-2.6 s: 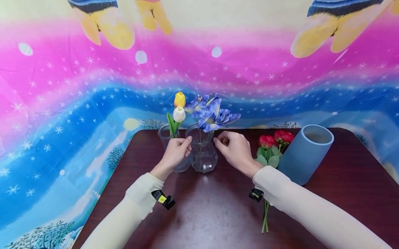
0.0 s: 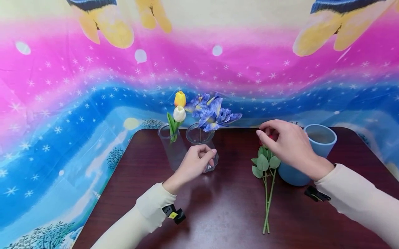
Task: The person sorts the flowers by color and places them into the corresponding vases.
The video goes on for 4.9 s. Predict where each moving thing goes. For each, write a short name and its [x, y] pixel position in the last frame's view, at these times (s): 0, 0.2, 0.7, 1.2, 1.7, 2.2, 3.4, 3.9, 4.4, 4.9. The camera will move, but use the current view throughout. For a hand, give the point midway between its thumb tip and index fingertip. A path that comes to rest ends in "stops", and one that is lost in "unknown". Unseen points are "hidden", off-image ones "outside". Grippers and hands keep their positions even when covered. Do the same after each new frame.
red rose with leafy stem: [266, 167] [266, 167] [266, 167] [266, 167] [266, 167] [266, 167] [266, 167] [264, 166] [263, 167] [258, 164]
left hand: [217, 155] [220, 155] [228, 156] [232, 156] [239, 156] [245, 163] [266, 186] [268, 191] [268, 192] [264, 185]
right hand: [261, 133] [269, 130] [295, 123] [319, 122] [323, 125] [322, 126] [327, 134] [325, 134] [329, 134] [329, 134]

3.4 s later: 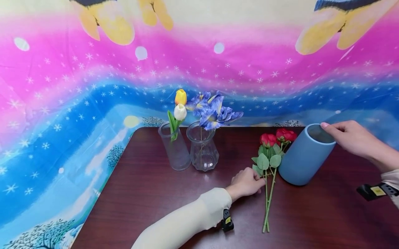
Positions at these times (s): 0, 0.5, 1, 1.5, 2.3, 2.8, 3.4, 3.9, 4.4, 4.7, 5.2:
red rose with leafy stem: [266, 166] [265, 166] [265, 167] [260, 163] [256, 150] [258, 140] [258, 131] [263, 120] [262, 106] [260, 98] [260, 83]
left hand: [266, 185] [269, 191] [268, 191] [264, 184] [264, 168] [269, 159] [271, 151] [279, 142] [281, 128] [281, 120] [285, 107]

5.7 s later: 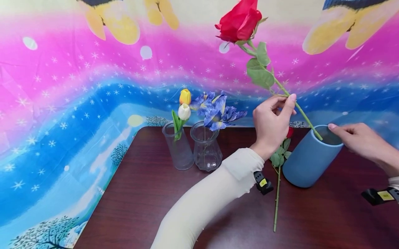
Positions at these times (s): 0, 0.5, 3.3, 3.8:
red rose with leafy stem: [272, 75] [287, 78] [323, 113] [323, 113]
left hand: [299, 98] [307, 99] [320, 132] [303, 130]

